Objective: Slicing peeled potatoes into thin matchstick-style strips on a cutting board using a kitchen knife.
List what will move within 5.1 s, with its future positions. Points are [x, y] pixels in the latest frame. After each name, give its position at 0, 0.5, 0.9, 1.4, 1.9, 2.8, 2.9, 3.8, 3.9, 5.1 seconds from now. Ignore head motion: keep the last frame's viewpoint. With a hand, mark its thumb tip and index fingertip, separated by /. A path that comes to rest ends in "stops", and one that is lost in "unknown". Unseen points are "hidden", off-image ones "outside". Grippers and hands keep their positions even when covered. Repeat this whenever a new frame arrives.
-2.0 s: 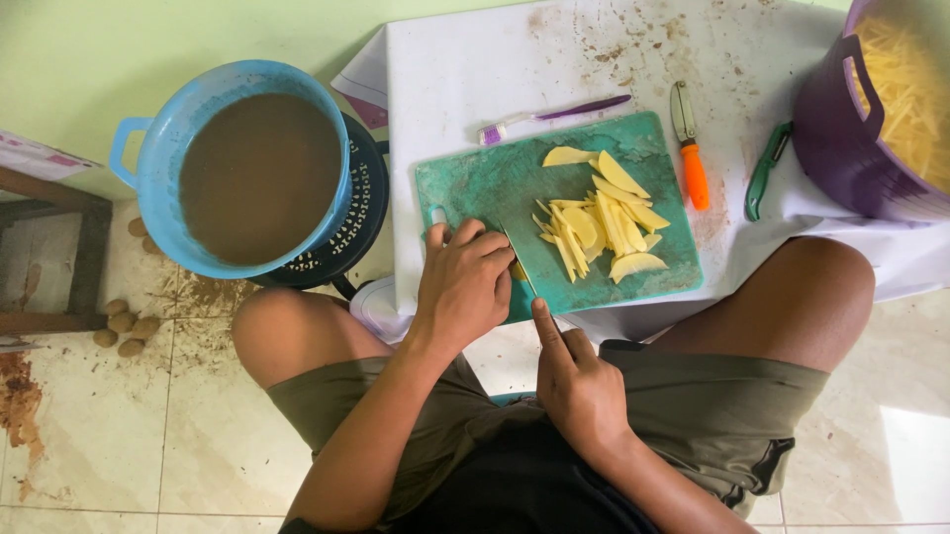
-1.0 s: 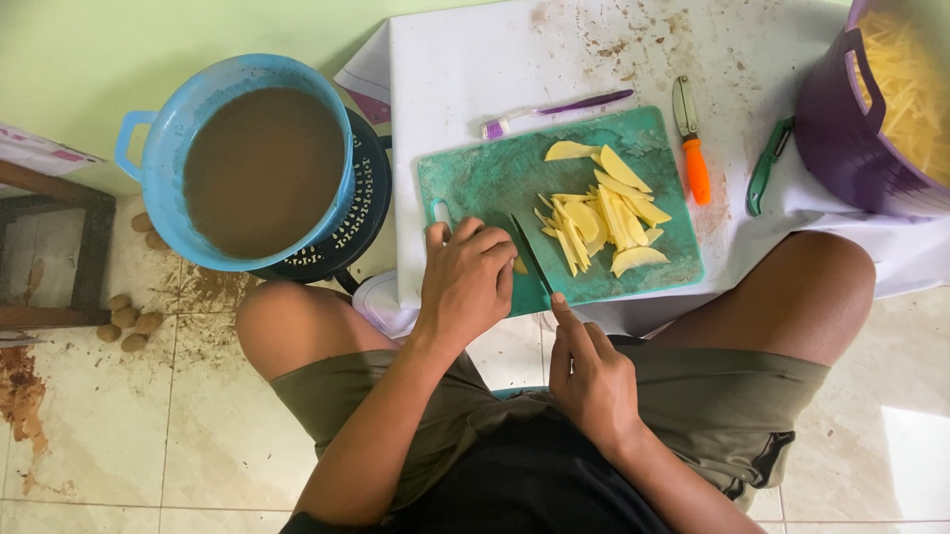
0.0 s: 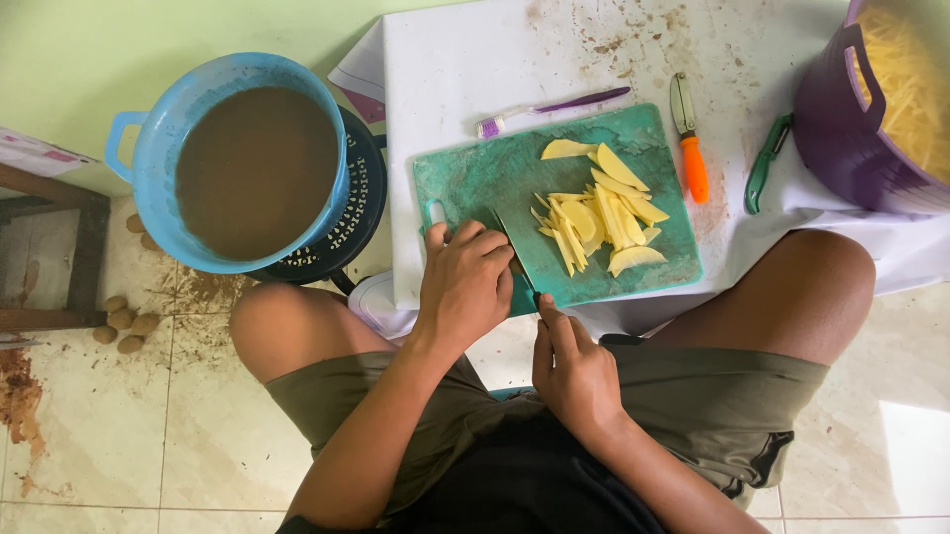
right hand: [545, 324]/[542, 296] [558, 334]/[562, 308] [553, 339]/[553, 309] [544, 324]/[540, 294] [553, 339]/[554, 309] [554, 323]/[549, 296] [552, 336]/[553, 302] [547, 330]/[544, 294] [547, 324]/[542, 291] [551, 333]/[548, 297]

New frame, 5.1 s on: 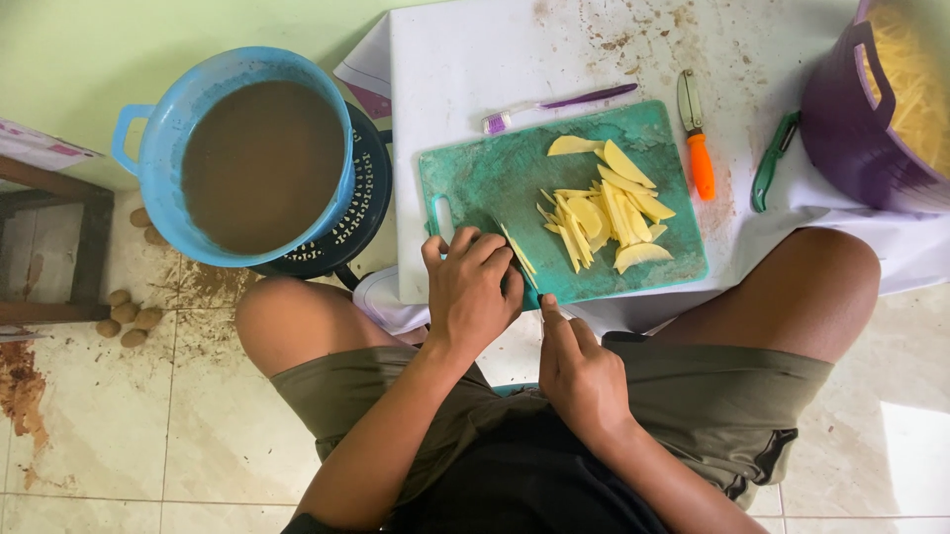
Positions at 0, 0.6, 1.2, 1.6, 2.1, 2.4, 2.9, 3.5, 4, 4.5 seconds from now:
black-handled kitchen knife: [536, 291] [562, 283] [548, 293] [548, 293] [552, 297] [585, 310] [574, 302] [573, 292] [574, 294] [572, 301]
peeled potato slice: [520, 258] [523, 258] [523, 258] [524, 260] [519, 256] [532, 253] [540, 263] [545, 254] [551, 256] [567, 248]
left hand: [509, 265]/[510, 263] [503, 260]/[511, 254] [505, 267]/[509, 260] [507, 264]/[510, 260] [504, 270]/[509, 260] [504, 270]/[510, 260] [535, 286]/[539, 271] [562, 306]/[552, 271] [580, 301]/[559, 273] [572, 217]/[586, 202]
right hand: [555, 331]/[552, 295] [576, 321]/[573, 297] [566, 328]/[561, 304] [566, 327]/[559, 306] [575, 338]/[567, 305] [610, 360]/[610, 328] [603, 341]/[592, 312] [604, 333]/[589, 304] [597, 336]/[586, 309] [596, 342]/[590, 315]

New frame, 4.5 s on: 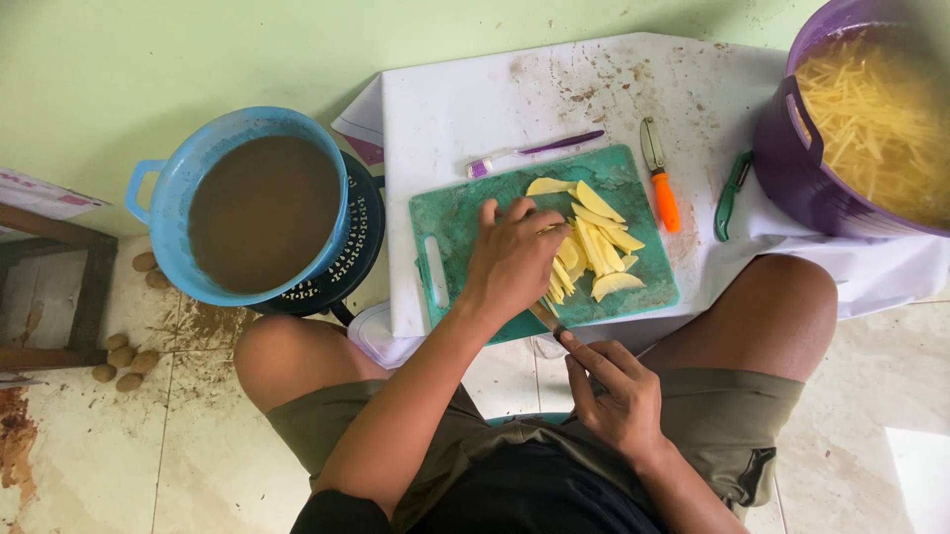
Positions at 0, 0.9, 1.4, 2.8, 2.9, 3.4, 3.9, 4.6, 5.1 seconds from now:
black-handled kitchen knife: [551, 322] [562, 308] [544, 318] [524, 314] [530, 319] stops
rounded peeled potato slice: [566, 246] [500, 273] [499, 290] [504, 296] stops
left hand: [549, 244]/[561, 229] [484, 276]/[497, 269] [486, 294]/[494, 290] [492, 296]/[499, 287] stops
right hand: [575, 360]/[567, 335] [582, 345]/[576, 313] [564, 358]/[564, 321] [547, 354]/[539, 322] [552, 359]/[545, 326] [551, 361]/[543, 328] [552, 357]/[543, 327] [551, 359]/[541, 325] [552, 364]/[546, 333]

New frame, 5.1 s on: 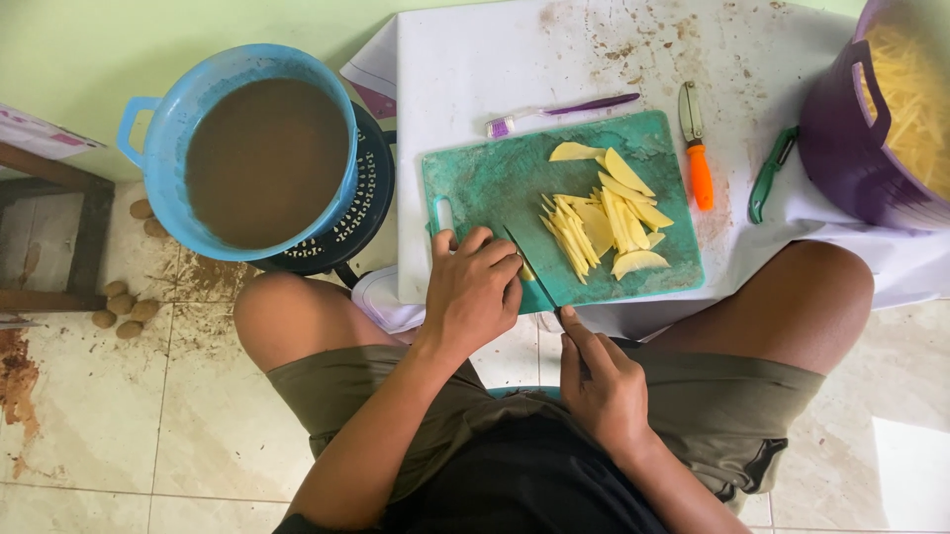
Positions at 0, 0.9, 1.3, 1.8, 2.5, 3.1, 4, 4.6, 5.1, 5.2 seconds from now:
right hand: [571, 342]/[567, 310] [570, 341]/[567, 309] [572, 340]/[564, 305] [572, 339]/[566, 305] [574, 324]/[562, 295] [564, 328]/[552, 298] [561, 326]/[549, 298] [563, 330]/[551, 304] [561, 326]/[549, 298] [571, 321]/[560, 292]

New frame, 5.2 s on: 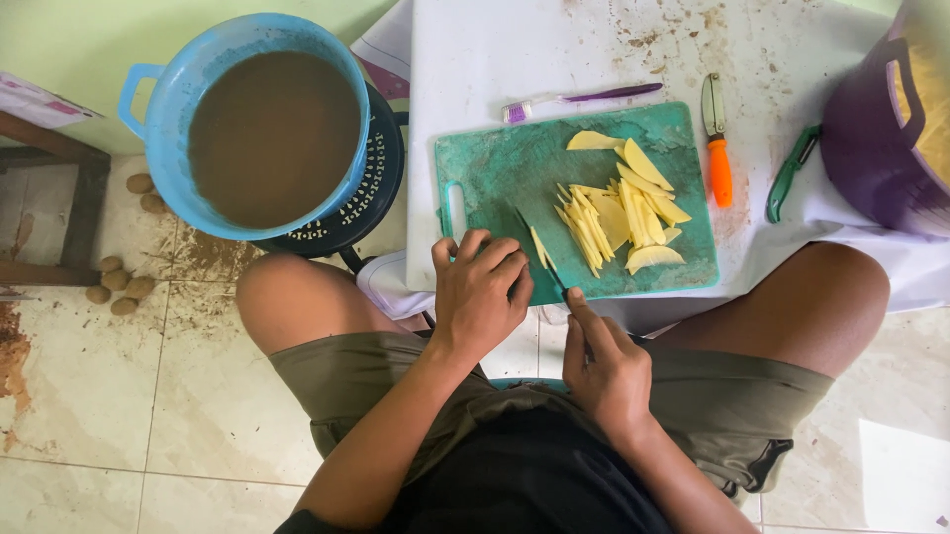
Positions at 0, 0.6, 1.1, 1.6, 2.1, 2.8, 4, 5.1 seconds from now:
black-handled kitchen knife: [560, 283] [567, 273] [571, 274] [595, 260] [537, 308] [628, 263] [678, 259] [572, 287]
rounded peeled potato slice: [539, 249] [549, 245] [555, 253] [552, 257] [548, 250] [568, 227] stops
half-moon peeled potato slice: [646, 163] [646, 163] [646, 163] [646, 163] [646, 163] [646, 163] [639, 165] [511, 242]
left hand: [521, 259]/[527, 260] [538, 271]/[545, 247] [555, 285]/[561, 240] [556, 285]/[557, 251] [483, 267]/[473, 212] [534, 250]/[536, 218] [619, 158]/[625, 156] [503, 252]/[499, 255]
right hand: [579, 317]/[569, 289] [591, 308]/[569, 290] [597, 307]/[574, 291] [616, 300]/[593, 280] [570, 349]/[564, 316] [643, 307]/[648, 273] [686, 307]/[695, 275] [588, 335]/[594, 297]

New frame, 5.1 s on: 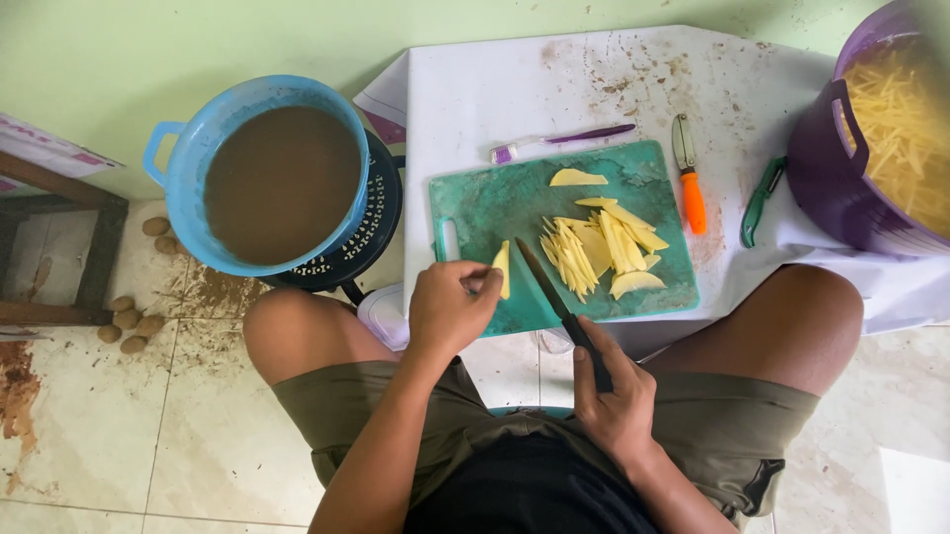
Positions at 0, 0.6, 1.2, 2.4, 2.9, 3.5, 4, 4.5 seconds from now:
black-handled kitchen knife: [563, 310] [545, 314] [536, 312] [537, 313] [536, 312] [534, 305] [546, 305] [534, 310]
half-moon peeled potato slice: [502, 268] [515, 277] stops
left hand: [496, 278]/[493, 282] [502, 283]/[497, 277] [500, 281]/[512, 275] stops
right hand: [580, 356]/[584, 320] [564, 363]/[561, 325] [555, 363]/[548, 322] [558, 368]/[548, 322] [556, 372]/[548, 324] [555, 355]/[546, 311] [562, 358]/[559, 316] [554, 363]/[548, 320]

